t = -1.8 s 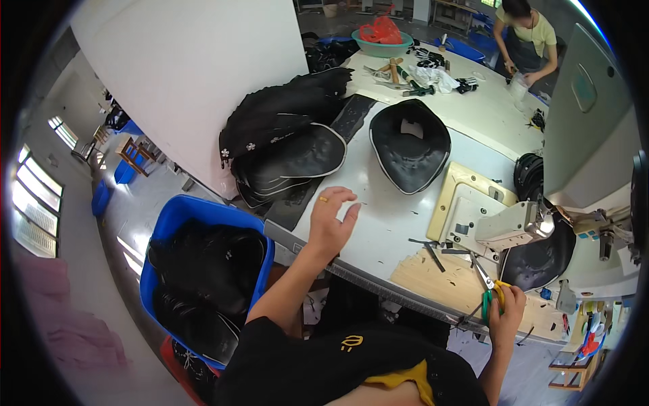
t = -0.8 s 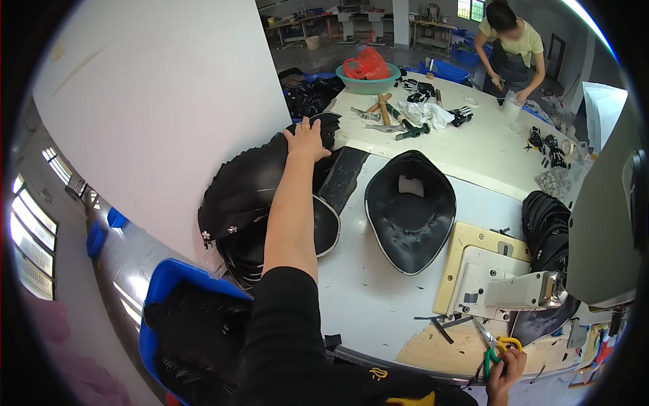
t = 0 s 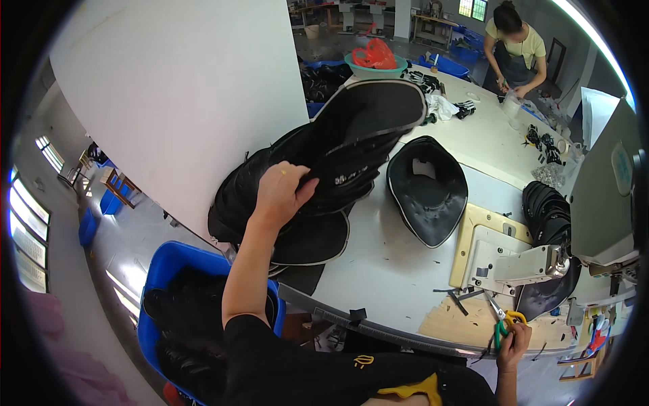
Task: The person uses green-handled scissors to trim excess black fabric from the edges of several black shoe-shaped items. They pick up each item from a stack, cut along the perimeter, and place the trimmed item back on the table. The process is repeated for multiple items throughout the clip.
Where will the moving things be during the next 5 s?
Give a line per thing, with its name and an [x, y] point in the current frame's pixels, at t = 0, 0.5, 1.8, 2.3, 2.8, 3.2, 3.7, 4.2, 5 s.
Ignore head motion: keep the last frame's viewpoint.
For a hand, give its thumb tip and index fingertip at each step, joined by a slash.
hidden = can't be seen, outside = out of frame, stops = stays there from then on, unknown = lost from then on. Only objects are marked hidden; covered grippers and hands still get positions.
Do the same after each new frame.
green and yellow handled scissors: [503, 318] [502, 314] [491, 327] [453, 281] [485, 283] [443, 324] [451, 280] [445, 305] [494, 313]
nested stack of black shoe uppers: [350, 142] [342, 256] [356, 213] stops
black shoe upper: hidden hidden [340, 253] [413, 334] [429, 337] [421, 339] [428, 335] [414, 340] [416, 325]
left hand: [315, 181]/[307, 172] [300, 280]/[312, 274] [338, 191]/[334, 172] [431, 283]/[434, 269] [441, 285]/[441, 268] [434, 267]/[435, 258] [417, 302]/[414, 291] [432, 318]/[439, 316] [428, 310]/[434, 310]
right hand: [512, 335]/[514, 326] [509, 333]/[514, 318] [482, 337]/[500, 315] [427, 315]/[471, 261] [465, 302]/[480, 266] [449, 327]/[452, 307] [448, 296]/[450, 264] [441, 320]/[444, 287] [484, 323]/[498, 292]

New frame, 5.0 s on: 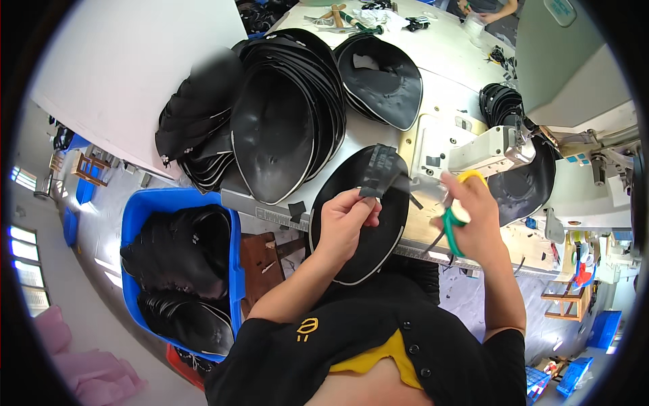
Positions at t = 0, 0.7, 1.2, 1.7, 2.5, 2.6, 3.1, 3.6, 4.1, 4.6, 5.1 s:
green and yellow handled scissors: [449, 200] [448, 209] [446, 210] [457, 211] [453, 187] [478, 199] [479, 195] [410, 166] [423, 204] [420, 207] [430, 212]
black shoe upper: [360, 215] [365, 215] [369, 213] [372, 214] [387, 224] [406, 229] [411, 232] [384, 231] [357, 207] [364, 212] [376, 221]
left hand: [370, 197]/[378, 197] [391, 209]/[399, 206] [399, 212]/[406, 205] [399, 209]/[404, 204] [315, 174]/[311, 166] [290, 182]/[288, 175] [369, 210]/[364, 169] [373, 227]/[386, 201] [343, 197]/[330, 173] [353, 203]/[343, 181] [363, 213]/[365, 192]
right hand: [440, 213]/[448, 171] [449, 230]/[451, 190] [445, 233]/[452, 191] [451, 230]/[462, 189] [433, 211]/[435, 170] [453, 223]/[456, 180] [460, 226]/[454, 174] [399, 185]/[406, 144] [435, 220]/[437, 184] [429, 221]/[432, 184] [443, 223]/[440, 188]

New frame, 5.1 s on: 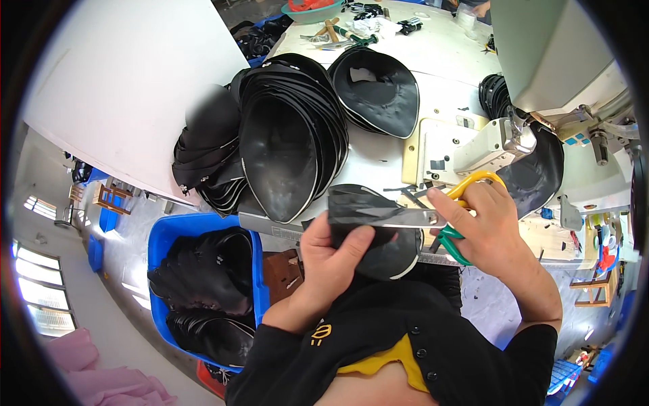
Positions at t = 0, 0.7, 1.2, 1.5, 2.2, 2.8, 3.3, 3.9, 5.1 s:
green and yellow handled scissors: [430, 217] [436, 224] [430, 225] [431, 187] [415, 225] [414, 230] [415, 228] [422, 228] [439, 220]
black shoe upper: [375, 231] [385, 237] [389, 240] [378, 237] [374, 240] [387, 245] [377, 244] [375, 242] [389, 207]
left hand: [361, 226]/[362, 205] [381, 234]/[378, 215] [381, 233]/[370, 227] [354, 218]/[347, 210] [352, 222]/[341, 211] [382, 243]/[373, 232] [357, 228]/[346, 209] [352, 224]/[343, 207] [379, 169]/[382, 158]
right hand: [446, 226]/[435, 193] [455, 231]/[442, 200] [448, 233]/[435, 201] [430, 218]/[430, 173] [414, 253]/[411, 211] [418, 257]/[415, 211] [421, 253]/[418, 213] [427, 251]/[426, 210] [427, 235]/[438, 200]

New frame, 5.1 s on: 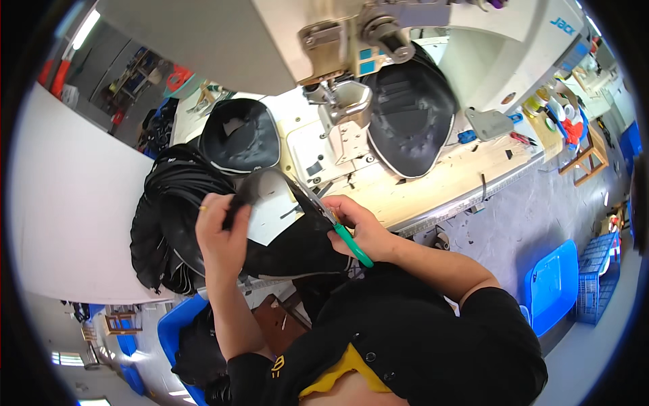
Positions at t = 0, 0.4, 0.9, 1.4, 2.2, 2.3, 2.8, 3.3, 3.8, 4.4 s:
green and yellow handled scissors: [334, 220] [352, 190] [320, 184] [318, 176] [327, 168] [329, 165] [308, 194] [273, 205] [257, 245] [241, 216]
black shoe upper: [289, 231] [302, 200] [260, 136] [254, 138] [237, 138] stops
black shoe upper: [182, 225] [182, 225] [182, 225] [182, 225] [197, 239] [199, 239] [202, 255] [269, 265] [291, 268] [253, 278]
left hand: [243, 215]/[237, 207] [240, 160]/[233, 151] [210, 125]/[203, 118] [224, 121]/[206, 110] [178, 200]/[169, 195] [179, 195]/[172, 194] [179, 212]/[181, 210] [219, 222]/[232, 223] [237, 212]/[254, 211] [245, 237]/[252, 233]
right hand: [331, 238]/[320, 204] [340, 212]/[331, 177] [306, 197]/[300, 167] [308, 193]/[301, 163] [316, 183]/[311, 156] [317, 182]/[313, 155] [298, 209]/[289, 178] [272, 229]/[259, 192] [273, 245]/[233, 235] [248, 232]/[226, 206]

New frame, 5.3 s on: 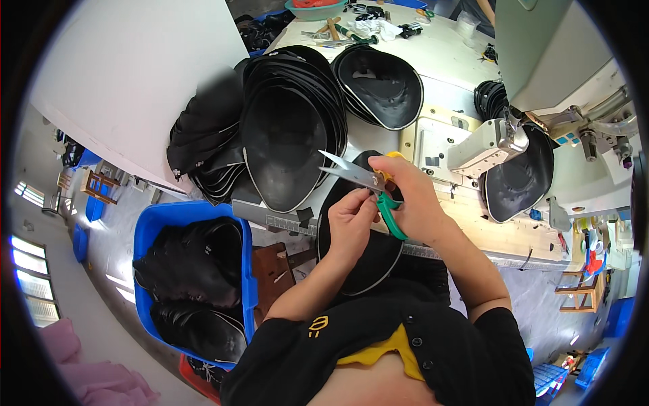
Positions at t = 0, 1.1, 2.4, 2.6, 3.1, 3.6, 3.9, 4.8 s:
green and yellow handled scissors: [379, 184] [456, 213] [422, 221] [431, 204] [413, 163] [433, 223] [432, 222] [438, 228]
black shoe upper: [360, 228] [378, 229] [384, 234] [386, 235] [390, 227] stops
left hand: [373, 197]/[380, 193] [381, 196]/[387, 191] [396, 207]/[378, 159] [380, 201]/[389, 165] [372, 214]/[378, 197] [367, 209]/[367, 196] [370, 215]/[369, 199] [377, 222]/[382, 208]
right hand: [379, 198]/[377, 161] [438, 238]/[450, 193] [413, 232]/[430, 200] [420, 219]/[434, 187] [402, 182]/[411, 146] [445, 239]/[442, 204] [439, 237]/[439, 202] [446, 241]/[443, 209]

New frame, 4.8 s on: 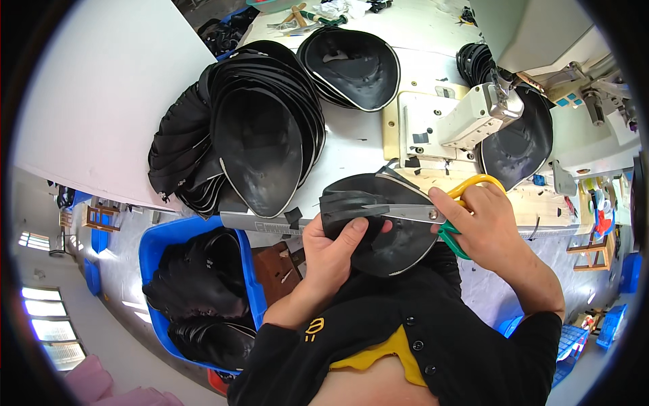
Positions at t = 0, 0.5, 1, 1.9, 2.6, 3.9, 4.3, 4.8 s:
green and yellow handled scissors: [433, 214] [437, 212] [422, 218] [407, 228] [411, 228] [407, 227] [417, 209] [422, 197]
black shoe upper: [379, 224] [388, 229] [387, 230] [364, 228] [364, 227] [382, 227] [377, 226] [372, 224]
left hand: [364, 219]/[367, 202] [370, 225]/[364, 220] [375, 234]/[367, 226] [334, 222]/[326, 203] [342, 229]/[336, 212] [378, 240]/[377, 225] [348, 222]/[346, 204] [318, 207]/[326, 191]
right hand: [445, 226]/[436, 193] [448, 225]/[439, 189] [435, 231]/[424, 196] [408, 265]/[404, 212] [413, 254]/[408, 211] [417, 251]/[409, 205] [420, 238]/[415, 193] [415, 225]/[418, 177]

